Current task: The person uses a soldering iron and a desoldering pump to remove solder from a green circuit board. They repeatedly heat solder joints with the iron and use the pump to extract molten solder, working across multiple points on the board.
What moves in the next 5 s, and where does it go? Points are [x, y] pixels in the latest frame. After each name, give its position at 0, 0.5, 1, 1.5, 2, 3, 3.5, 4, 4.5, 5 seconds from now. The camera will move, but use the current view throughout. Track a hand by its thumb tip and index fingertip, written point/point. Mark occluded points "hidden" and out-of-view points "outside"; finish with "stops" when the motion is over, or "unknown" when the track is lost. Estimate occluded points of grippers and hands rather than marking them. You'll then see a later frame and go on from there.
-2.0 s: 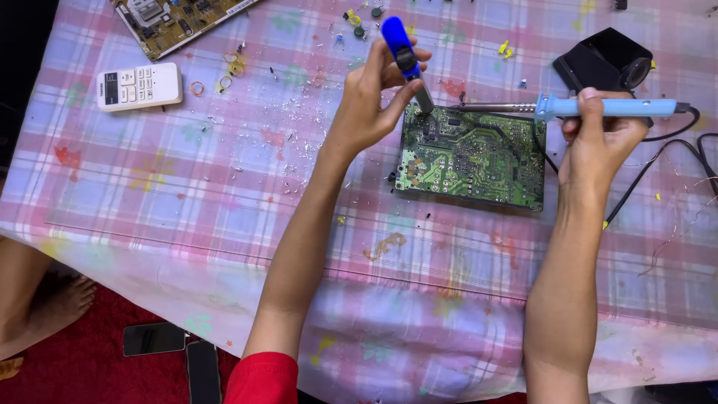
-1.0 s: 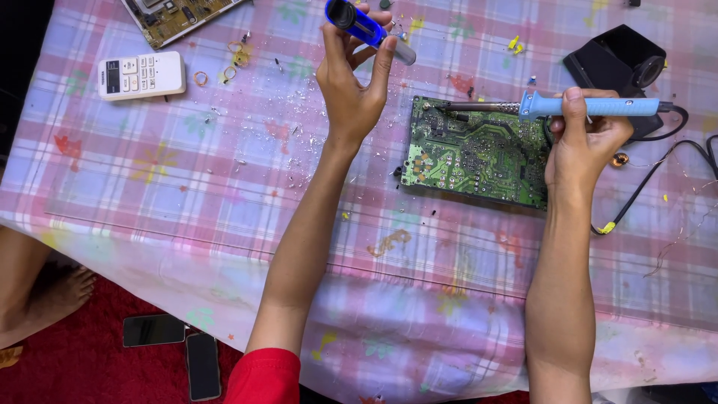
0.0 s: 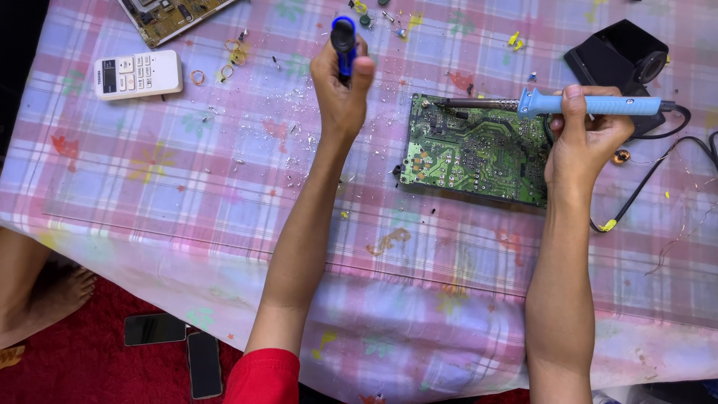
light blue soldering iron: [551, 104] [551, 104] [550, 104] [551, 104] [544, 108] [539, 122] [533, 127] [522, 136] [528, 132] [542, 121]
blue and silver desoldering pump: [346, 58] [340, 55] [358, 46] [390, 50] [403, 54] [405, 56] [402, 55] [401, 53] [386, 58] [387, 49]
left hand: [361, 62]/[367, 65] [350, 49]/[343, 40] [355, 42]/[339, 41] [411, 51]/[399, 19] [422, 61]/[409, 32] [426, 64]/[409, 36] [422, 60]/[406, 31] [422, 62]/[404, 32] [407, 60]/[393, 35] [404, 51]/[391, 27]
right hand: [572, 85]/[575, 101] [572, 85]/[573, 100] [570, 85]/[574, 100] [571, 86]/[574, 101] [562, 91]/[567, 101] [532, 122]/[542, 119] [531, 129]/[538, 121] [515, 135]/[523, 132] [527, 130]/[536, 126] [544, 116]/[551, 117]

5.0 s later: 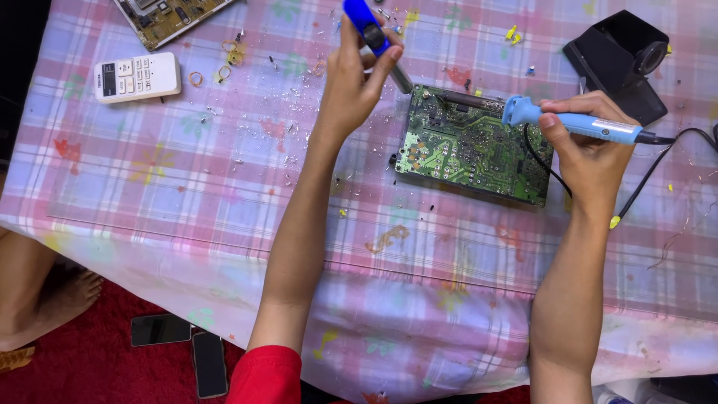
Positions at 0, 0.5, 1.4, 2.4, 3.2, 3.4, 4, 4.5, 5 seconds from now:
light blue soldering iron: [538, 116] [540, 115] [534, 115] [523, 126] [530, 117] [531, 116] [528, 62] [544, 83] [547, 96]
blue and silver desoldering pump: [380, 46] [459, 130] [385, 51] [392, 52] [392, 52] [392, 52] [385, 49] [388, 50] [392, 50]
left hand: [398, 48]/[384, 24] [473, 150]/[474, 118] [405, 55]/[385, 26] [413, 62]/[398, 36] [414, 63]/[399, 36] [415, 63]/[400, 36] [406, 61]/[391, 26] [408, 60]/[393, 31] [412, 62]/[397, 32]
right hand: [540, 110]/[547, 111] [545, 110]/[551, 109] [539, 109]/[545, 112] [518, 126]/[530, 123] [538, 111]/[544, 109] [539, 111]/[546, 108] [521, 38]/[529, 51] [555, 59]/[560, 78] [562, 80]/[567, 93]

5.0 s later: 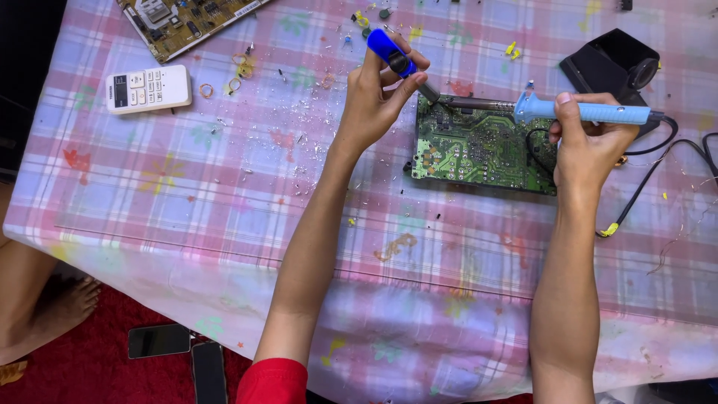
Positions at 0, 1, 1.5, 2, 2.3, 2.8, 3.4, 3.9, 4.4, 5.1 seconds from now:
light blue soldering iron: [550, 110] [592, 110] [624, 106] [659, 130] [638, 117] [554, 114] [542, 113] [544, 78] [554, 107] [552, 107]
blue and silver desoldering pump: [405, 66] [426, 73] [394, 62] [410, 69] [402, 65] [366, 52] [367, 53] [367, 54] [369, 54] [359, 56]
left hand: [424, 78]/[409, 50] [443, 83]/[437, 66] [416, 66]/[405, 49] [424, 71]/[414, 51] [417, 67]/[408, 47] [382, 50]/[362, 36] [385, 52]/[367, 36] [384, 51]/[366, 33] [382, 48]/[369, 29] [371, 47]/[358, 31]
right hand: [564, 95]/[569, 107] [617, 94]/[612, 111] [659, 95]/[641, 107] [706, 113]/[683, 122] [668, 106]/[652, 112] [581, 100]/[571, 110] [561, 93]/[557, 109] [564, 45]/[561, 69] [578, 88]/[571, 104] [580, 89]/[568, 104]

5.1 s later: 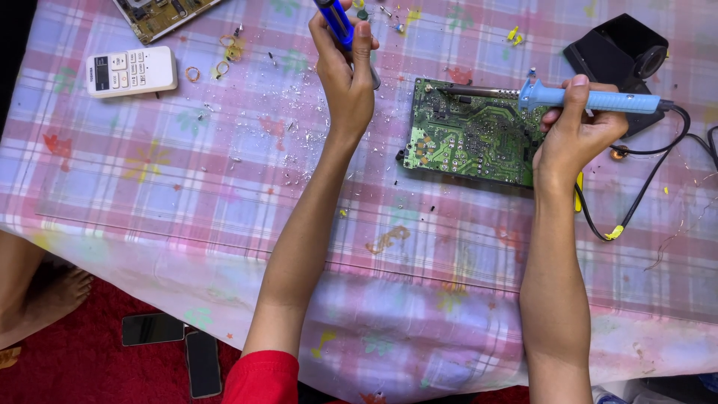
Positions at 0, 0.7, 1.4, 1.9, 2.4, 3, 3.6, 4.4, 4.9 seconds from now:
light blue soldering iron: [553, 97] [541, 24] [509, 23] [515, 20] [538, 37] [557, 87] [557, 93] [571, 92] [599, 90]
blue and silver desoldering pump: [349, 37] [338, 56] [352, 66] [364, 41] [388, 50] [395, 41] [402, 45] [417, 51] [391, 36]
left hand: [361, 28]/[348, 10] [322, 27]/[347, 45] [340, 41]/[346, 7] [386, 35]/[380, 10] [411, 46]/[404, 29] [413, 51]/[391, 17] [421, 57]/[400, 22] [434, 62]/[423, 30] [408, 48]/[396, 21]
right hand: [583, 77]/[570, 93] [551, 1]/outside [496, 21]/[513, 8] [508, 8]/[520, 6] [534, 20]/[536, 26] [568, 70]/[572, 80] [568, 77]/[572, 86] [594, 77]/[596, 89] [629, 74]/[623, 89]

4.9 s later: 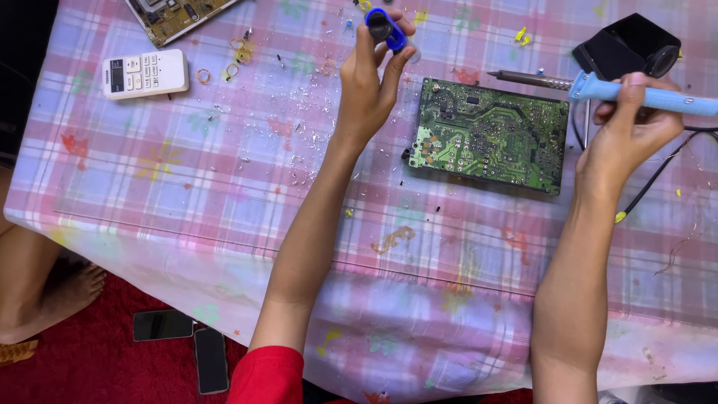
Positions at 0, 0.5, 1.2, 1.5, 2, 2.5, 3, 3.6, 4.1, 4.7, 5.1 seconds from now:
light blue soldering iron: [606, 91] [623, 96] [623, 104] [621, 111] [567, 110] [544, 110] [548, 110] [546, 110] [547, 110] [534, 57] [518, 37]
blue and silver desoldering pump: [395, 38] [407, 44] [395, 38] [405, 47] [407, 57] [408, 58] [410, 65] [414, 78] [387, 45] [355, 34] [337, 52]
left hand: [412, 50]/[400, 24] [420, 54]/[410, 24] [412, 50]/[397, 15] [424, 59]/[407, 23] [427, 67]/[406, 25] [429, 69]/[410, 29] [431, 76]/[416, 34] [434, 89]/[424, 36] [409, 50]/[384, 11] [372, 26]/[352, 5] [312, 29]/[347, 53]
right hand: [636, 75]/[630, 90] [660, 79]/[649, 91] [643, 79]/[637, 97] [645, 83]/[641, 104] [590, 96]/[588, 110] [570, 94]/[565, 108] [574, 93]/[570, 108] [574, 93]/[569, 109] [574, 91]/[569, 107] [539, 29]/[545, 47] [509, 34]/[519, 28]

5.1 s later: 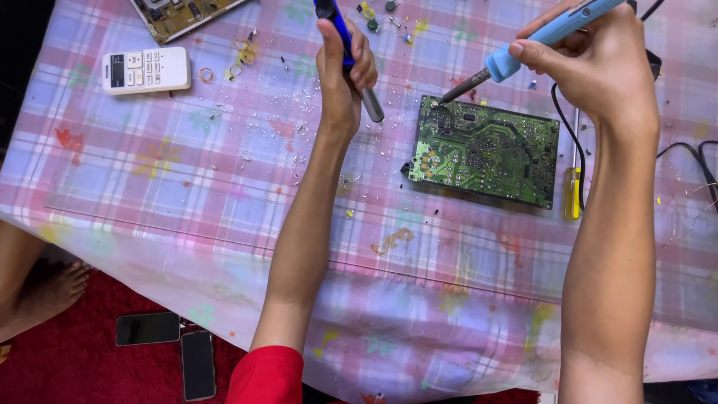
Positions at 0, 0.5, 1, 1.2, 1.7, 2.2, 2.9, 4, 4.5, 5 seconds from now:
light blue soldering iron: [521, 49] [510, 37] [517, 38] [539, 62] [499, 162] [469, 179] [525, 151] [521, 153] [529, 154] [559, 150]
blue and silver desoldering pump: [349, 56] [348, 65] [345, 43] [378, 41] [395, 49] [404, 55] [404, 53] [404, 54] [406, 54] [437, 68]
left hand: [327, 33]/[358, 57] [335, 31]/[344, 28] [361, 35]/[336, 6] [399, 40]/[379, 9] [416, 53]/[397, 27] [422, 57]/[407, 35] [420, 58]/[404, 34] [417, 57]/[405, 28] [419, 58]/[408, 31] [451, 79]/[443, 55]
right hand: [512, 47]/[522, 41] [500, 40]/[518, 19] [511, 28]/[524, 27] [539, 44]/[548, 52] [499, 157]/[510, 164] [457, 180]/[469, 184] [543, 144]/[545, 153] [535, 147]/[538, 156] [545, 146]/[548, 157] [578, 142]/[579, 153]

